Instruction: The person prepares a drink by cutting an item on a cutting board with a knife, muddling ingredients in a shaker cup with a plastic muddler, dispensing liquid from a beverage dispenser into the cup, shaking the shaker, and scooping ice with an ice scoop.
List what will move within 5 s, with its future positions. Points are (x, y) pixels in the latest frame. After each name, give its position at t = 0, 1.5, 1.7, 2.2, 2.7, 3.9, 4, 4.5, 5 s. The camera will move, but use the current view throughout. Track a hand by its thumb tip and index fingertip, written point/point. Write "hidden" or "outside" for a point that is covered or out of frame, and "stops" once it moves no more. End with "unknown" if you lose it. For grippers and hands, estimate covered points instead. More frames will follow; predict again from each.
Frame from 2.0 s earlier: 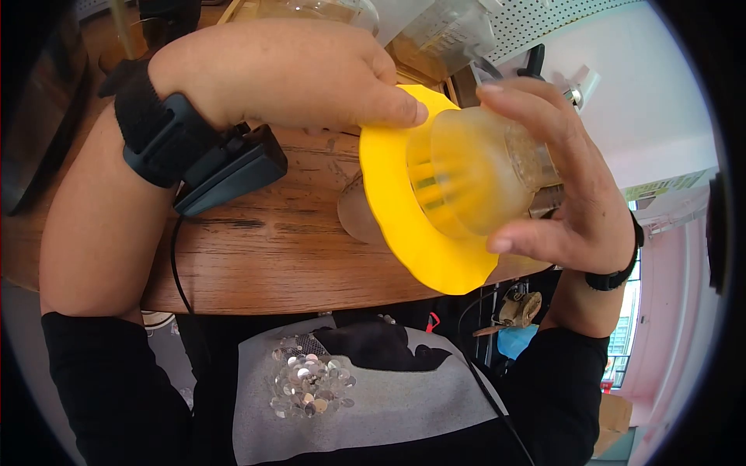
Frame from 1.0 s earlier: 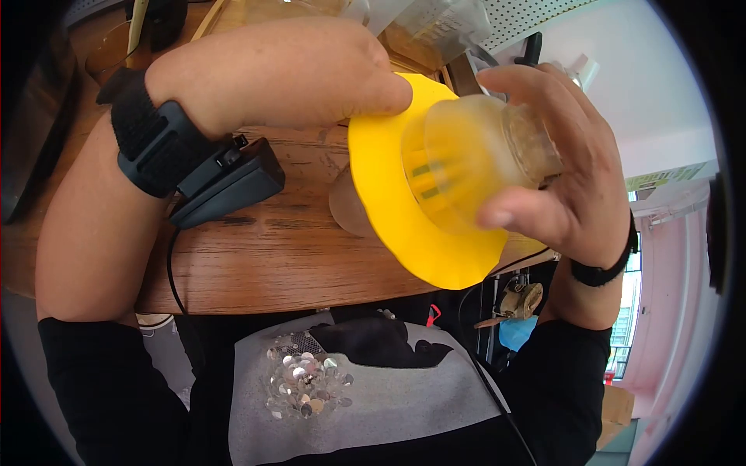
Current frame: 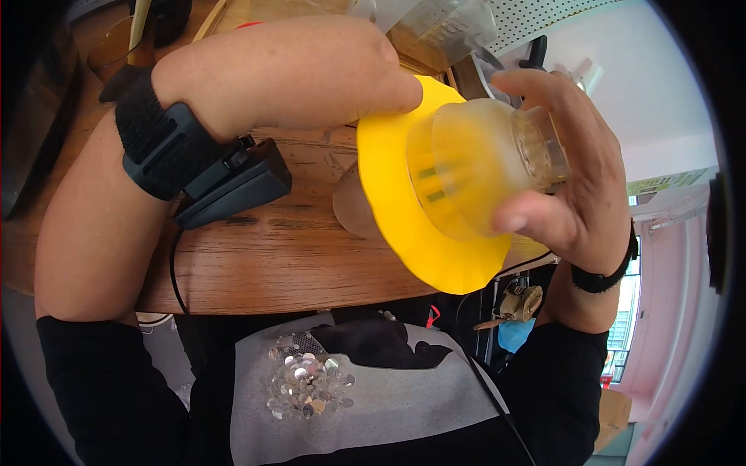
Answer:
translucent shaker strainer lid: (485, 163) (483, 167) (486, 169) (480, 159) (488, 178) (482, 183) (484, 169) (483, 154) (485, 162)
wide yellow plastic funnel: (432, 186) (435, 190) (435, 190) (435, 191) (433, 190) (435, 203) (439, 198) stops
left hand: (404, 98)/(368, 120) (416, 87)/(367, 113) (417, 86)/(368, 109) (415, 86)/(367, 108) (414, 86)/(365, 110) (414, 91)/(355, 112) (416, 90)/(358, 111) (416, 89)/(363, 111) (418, 89)/(365, 110)
right hand: (486, 244)/(504, 73) (487, 245)/(500, 93) (506, 265)/(518, 82) (511, 262)/(516, 68) (499, 260)/(509, 87) (520, 302)/(527, 108) (501, 301)/(504, 119) (497, 266)/(503, 101) (495, 269)/(506, 97)

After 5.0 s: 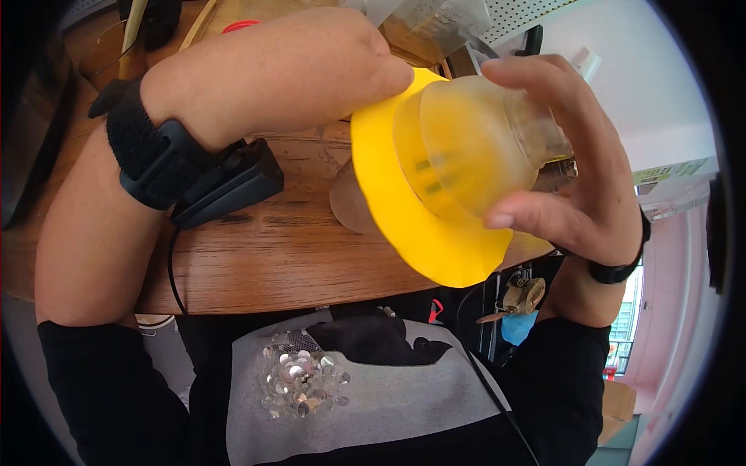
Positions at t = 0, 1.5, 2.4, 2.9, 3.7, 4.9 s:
translucent shaker strainer lid: (476, 146) (475, 145) (478, 138) (462, 137) (546, 165) (496, 169)
wide yellow plastic funnel: (430, 179) (429, 178) (436, 176) (426, 170) (461, 172) (454, 178)
left hand: (407, 77)/(356, 101) (381, 76)/(363, 51) (406, 79)/(358, 103) (398, 70)/(350, 93) (403, 74)/(357, 102) (400, 78)/(355, 106)
right hand: (491, 256)/(494, 79) (497, 230)/(484, 77) (490, 200)/(488, 68) (476, 194)/(480, 67) (529, 219)/(559, 86) (493, 213)/(489, 109)

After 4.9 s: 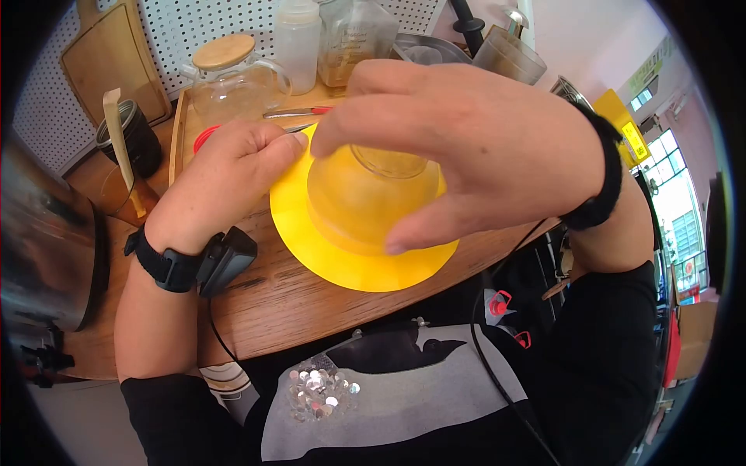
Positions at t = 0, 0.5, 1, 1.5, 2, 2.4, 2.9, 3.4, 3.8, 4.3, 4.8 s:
translucent shaker strainer lid: (375, 186) (383, 187) (366, 185) (372, 168) (370, 174) (371, 181) (359, 167) (362, 169) (367, 167) (372, 168) (364, 161)
right hand: (398, 223)/(340, 144) (402, 224)/(337, 148) (407, 226)/(329, 144) (409, 202)/(345, 118) (399, 223)/(333, 137) (417, 237)/(325, 129) (413, 233)/(325, 121) (401, 237)/(330, 124) (385, 218)/(338, 109) (389, 224)/(336, 102) (383, 213)/(318, 97)

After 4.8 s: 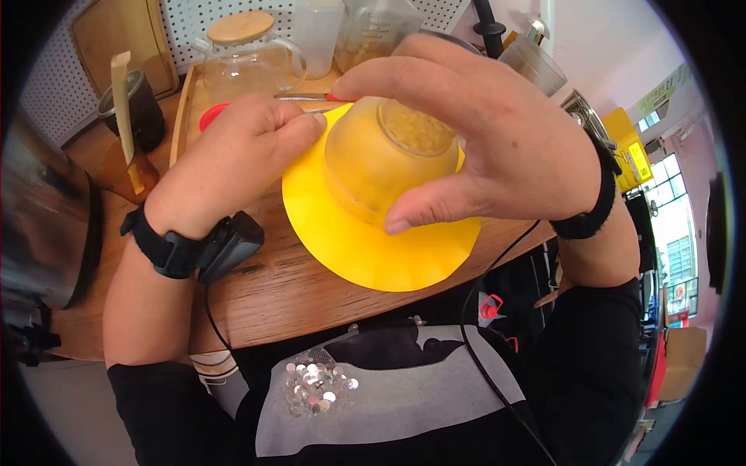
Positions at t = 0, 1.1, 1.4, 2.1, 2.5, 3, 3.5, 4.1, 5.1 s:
translucent shaker strainer lid: (393, 156) (388, 192) (394, 189) (406, 186) (399, 171) (395, 165) (375, 164) (381, 167) (357, 177)
wide yellow plastic funnel: (381, 196) (360, 202) (372, 208) (362, 201) (358, 188) (356, 186) (353, 187) stops
left hand: (317, 121)/(303, 159) (406, 229)/(409, 145) (451, 225)/(422, 147) (414, 213)/(418, 141) (406, 207)/(409, 132) (384, 204)/(431, 121) (360, 198)/(381, 120) (377, 208)/(400, 132) (348, 217)/(374, 133)
right hand: (405, 211)/(351, 84) (405, 125)/(368, 120) (419, 132)/(383, 129) (417, 144)/(381, 135) (414, 139)/(378, 143) (410, 136)/(376, 143) (412, 136)/(378, 146) (410, 138)/(376, 143) (409, 139)/(375, 149)

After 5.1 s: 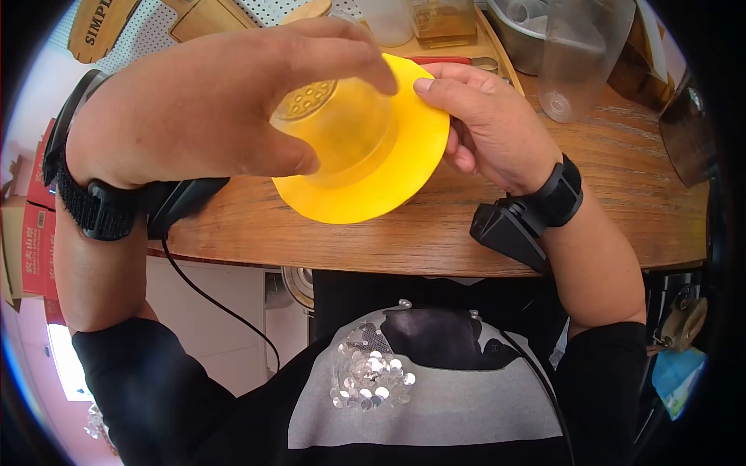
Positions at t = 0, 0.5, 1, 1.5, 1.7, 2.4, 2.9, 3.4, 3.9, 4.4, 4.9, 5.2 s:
translucent shaker strainer lid: (331, 122) (338, 109) (334, 108) (329, 116) (332, 110) (340, 98) (329, 109) (319, 111) (320, 106) (324, 103) (325, 108) (327, 110)
left hand: (316, 162)/(358, 77) (336, 159)/(358, 67) (326, 155)/(346, 56) (317, 120)/(328, 52) (328, 138)/(356, 53) (342, 118)/(333, 27) (394, 112)/(342, 18) (383, 128)/outside (371, 180)/(365, 0) (340, 154)/(369, 6) (323, 136)/(376, 37) (319, 152)/(320, 53)
right hand: (422, 79)/(398, 96) (421, 77)/(399, 102) (422, 79)/(401, 100) (422, 80)/(401, 102) (421, 80)/(401, 101) (422, 81)/(401, 100) (421, 82)/(396, 93) (423, 82)/(396, 94) (422, 81)/(395, 94) (418, 82)/(393, 90) (417, 68)/(393, 79) (388, 64)/(384, 68)

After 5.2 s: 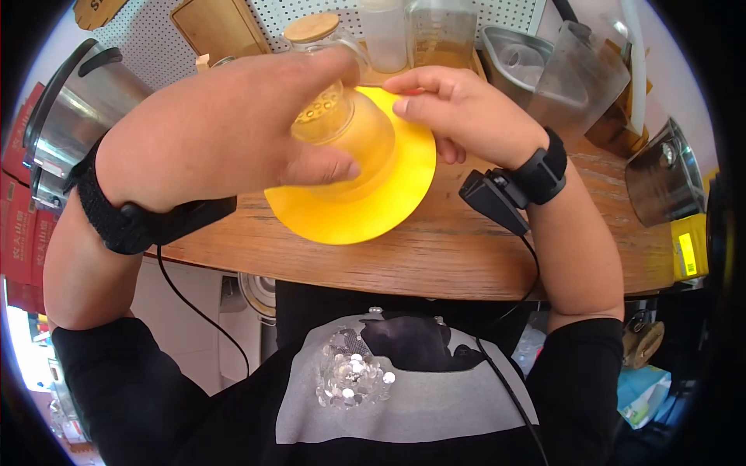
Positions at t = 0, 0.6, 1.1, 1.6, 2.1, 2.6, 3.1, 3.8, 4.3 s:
translucent shaker strainer lid: (340, 140) (338, 139) (319, 148) (327, 141) (329, 135) (339, 141) (342, 140) (342, 150) (343, 149)
left hand: (328, 178)/(342, 81) (325, 181)/(344, 94) (330, 168)/(316, 86) (315, 163)/(331, 66) (322, 164)/(350, 67) (329, 172)/(376, 74) (326, 166)/(374, 86) (326, 194)/(350, 74) (319, 198)/(381, 104)

